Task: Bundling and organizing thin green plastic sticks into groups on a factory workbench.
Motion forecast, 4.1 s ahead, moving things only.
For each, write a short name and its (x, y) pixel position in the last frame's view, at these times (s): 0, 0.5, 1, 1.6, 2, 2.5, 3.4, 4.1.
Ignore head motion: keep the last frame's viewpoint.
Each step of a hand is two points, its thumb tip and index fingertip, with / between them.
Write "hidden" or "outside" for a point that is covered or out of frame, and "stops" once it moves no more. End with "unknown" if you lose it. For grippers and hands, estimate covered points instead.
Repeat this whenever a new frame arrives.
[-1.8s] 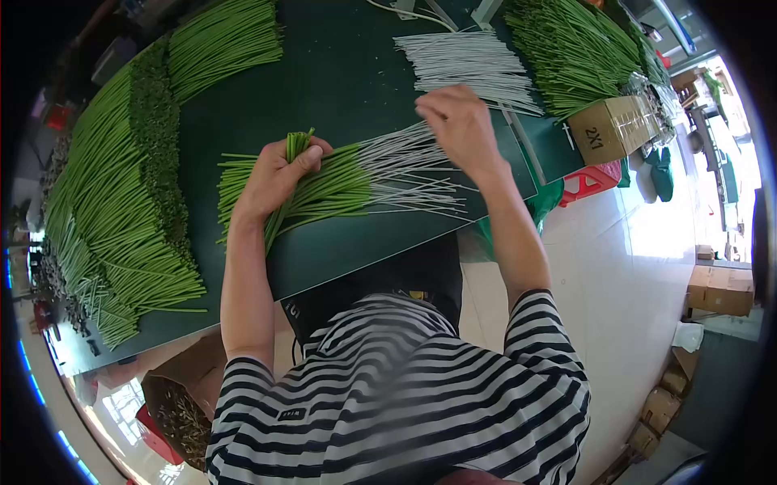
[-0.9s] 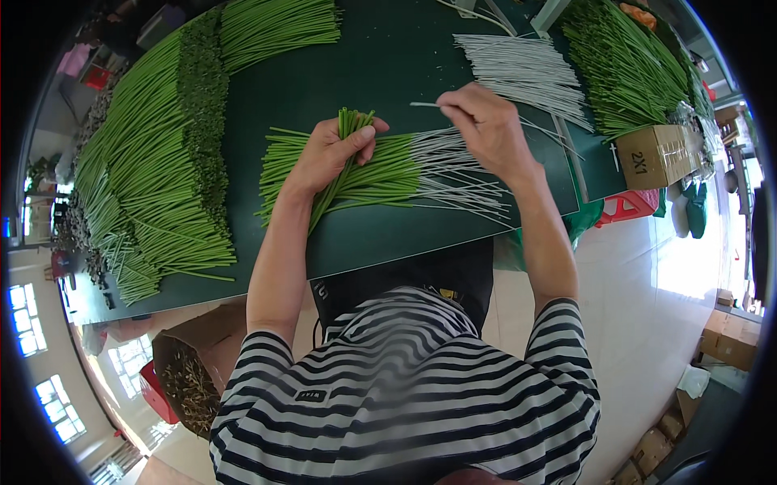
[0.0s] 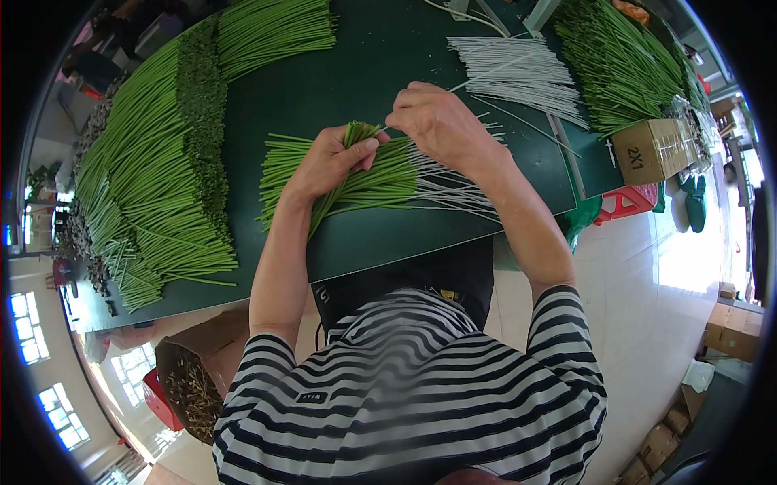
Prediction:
thin white wire: (455, 89) (434, 102) (445, 127) (436, 120) (436, 120) hidden hidden hidden
thin white wire: hidden hidden hidden hidden (510, 110) (461, 120) (442, 111) (440, 120)
left hand: (377, 140)/(386, 141) (379, 143)/(385, 128) (380, 137)/(386, 115) (361, 116)/(374, 116) (363, 124)/(372, 129) (370, 128)/(381, 129) (380, 142)/(385, 149) (379, 143)/(384, 145)
right hand: (403, 124)/(395, 117) (422, 115)/(421, 106) (402, 157)/(395, 138) (499, 101)/(496, 101) (473, 89)/(471, 85) (410, 121)/(404, 112) (412, 131)/(409, 119) (481, 96)/(476, 88)

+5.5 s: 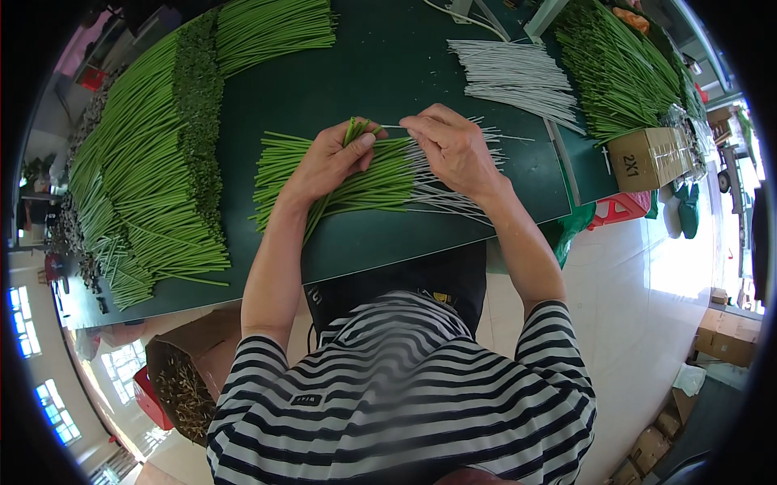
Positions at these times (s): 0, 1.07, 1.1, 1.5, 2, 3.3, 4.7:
handful of green plastic tubes: (330, 179) (338, 185) (338, 185) (332, 182) (353, 172) (329, 193) (334, 192)
thin white wire: hidden hidden hidden hidden hidden (464, 129) (443, 131)
left hand: (373, 133)/(384, 138) (381, 151)/(383, 156) (382, 152)/(383, 157) (385, 146)/(389, 146) (399, 130)/(397, 140) (375, 129)/(386, 132) (386, 137)/(387, 137)
right hand: (415, 130)/(404, 123) (410, 151)/(406, 139) (402, 155)/(399, 142) (423, 176)/(422, 167) (505, 99)/(502, 95) (415, 129)/(411, 122) (419, 170)/(416, 159)

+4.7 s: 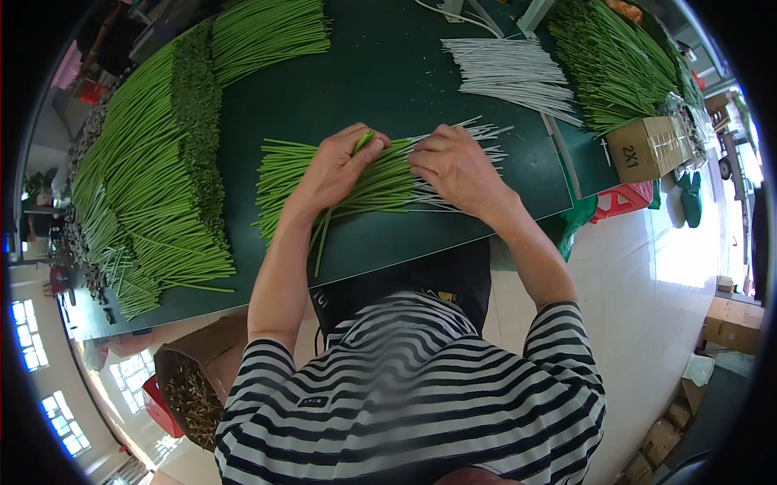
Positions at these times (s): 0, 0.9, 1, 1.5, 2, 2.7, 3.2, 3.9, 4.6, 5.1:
handful of green plastic tubes: (334, 196) (332, 191) (331, 195) (332, 199) (335, 199) (350, 197) (348, 194) (344, 196) (333, 199) (335, 199)
thin white wire: hidden hidden hidden (501, 98) (455, 123) (435, 117) (444, 118) hidden hidden hidden
thin white wire: hidden hidden hidden hidden hidden hidden hidden hidden (492, 107) (454, 126)
left hand: (383, 140)/(384, 140) (363, 123)/(370, 138) (365, 125)/(371, 140) (368, 130)/(378, 136) (372, 134)/(384, 138) (392, 145)/(391, 146) (398, 146)/(396, 147) (384, 131)/(388, 140) (372, 130)/(379, 137) (373, 133)/(384, 136)
right hand: (417, 171)/(414, 161) (483, 89)/(481, 86) (481, 91)/(479, 86) (455, 91)/(447, 82) (403, 128)/(395, 118) (405, 139)/(394, 121) (409, 140)/(409, 132) (485, 89)/(482, 81) (446, 100)/(435, 90) (399, 128)/(391, 120)

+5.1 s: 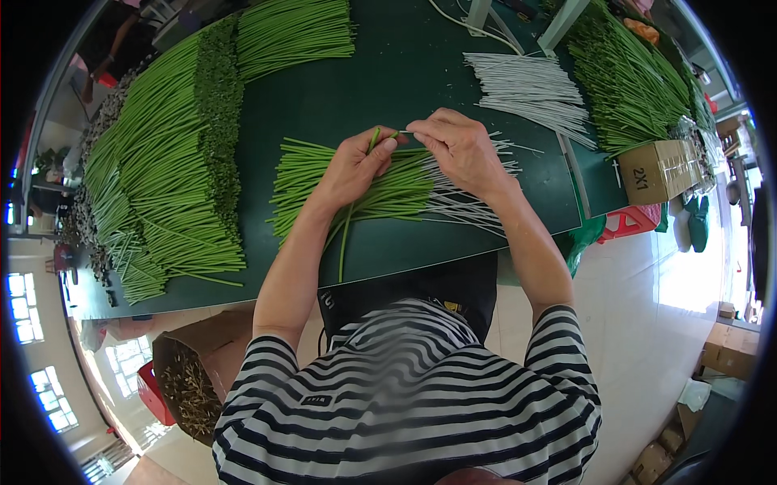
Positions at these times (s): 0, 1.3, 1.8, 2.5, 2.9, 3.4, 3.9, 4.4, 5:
handful of green plastic tubes: (352, 201) (362, 200) (354, 190) (354, 184) (358, 189) (350, 190) (352, 198) (354, 204) (358, 207)
thin white wire: hidden hidden hidden hidden hidden (549, 117) (480, 132) (459, 122) (463, 135)
left hand: (394, 140)/(405, 144) (416, 159)/(410, 156) (405, 139)/(405, 149) (393, 130)/(398, 148) (393, 133)/(398, 146) (390, 133)/(396, 147) (394, 139)/(405, 135) (401, 147)/(405, 147) (411, 163)/(403, 166)
right hand: (420, 137)/(413, 128) (423, 155)/(417, 143) (465, 161)/(461, 150) (487, 107)/(483, 103) (497, 108)/(496, 101) (511, 101)/(506, 96) (421, 138)/(416, 125) (415, 148)/(408, 133) (424, 158)/(403, 124)

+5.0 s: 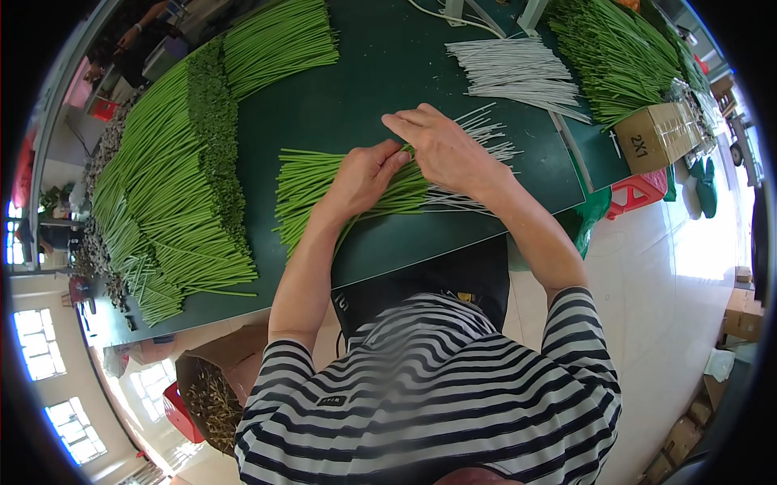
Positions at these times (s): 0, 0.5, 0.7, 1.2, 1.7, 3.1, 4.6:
bundle of green sticks with white wire ends: (398, 187) (389, 175) (391, 172) (381, 154) (381, 136) (331, 62) (275, 114)
left hand: (404, 157)/(398, 160) (336, 133)/(335, 124) (312, 166)/(314, 156) (382, 246)/(384, 234) (361, 191)/(363, 176) (379, 58)/(367, 47) (268, 76)/(264, 80)
right hand: (416, 150)/(390, 120) (396, 203)/(365, 138) (394, 189)/(370, 143) (388, 157)/(376, 143) (391, 150)/(380, 131) (361, 142)/(380, 128) (411, 155)/(406, 130)

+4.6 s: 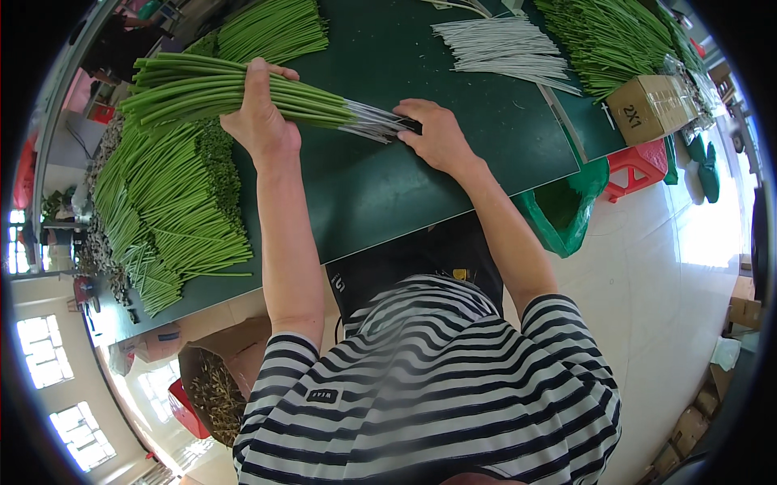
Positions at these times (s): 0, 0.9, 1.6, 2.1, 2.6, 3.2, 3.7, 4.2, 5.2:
bundle of green sticks with white wire ends: (270, 97) (304, 63) (385, 36) (364, 50) (351, 86) (360, 83) (362, 75) (393, 78) (395, 85)
left hand: (260, 57)/(257, 61) (321, 18)/(312, 22) (397, 45)/(369, 33) (392, 63)/(379, 41) (394, 118)/(393, 92) (399, 102)/(375, 87) (408, 118)/(400, 102) (425, 122)/(401, 99) (414, 119)/(400, 93)
right hand: (404, 132)/(397, 108) (374, 142)/(369, 131) (364, 122)/(361, 91) (399, 81)/(372, 6) (312, 78)/(294, 36) (309, 71)/(311, 41) (307, 54)/outside (356, 28)/(356, 7) (329, 85)/outside

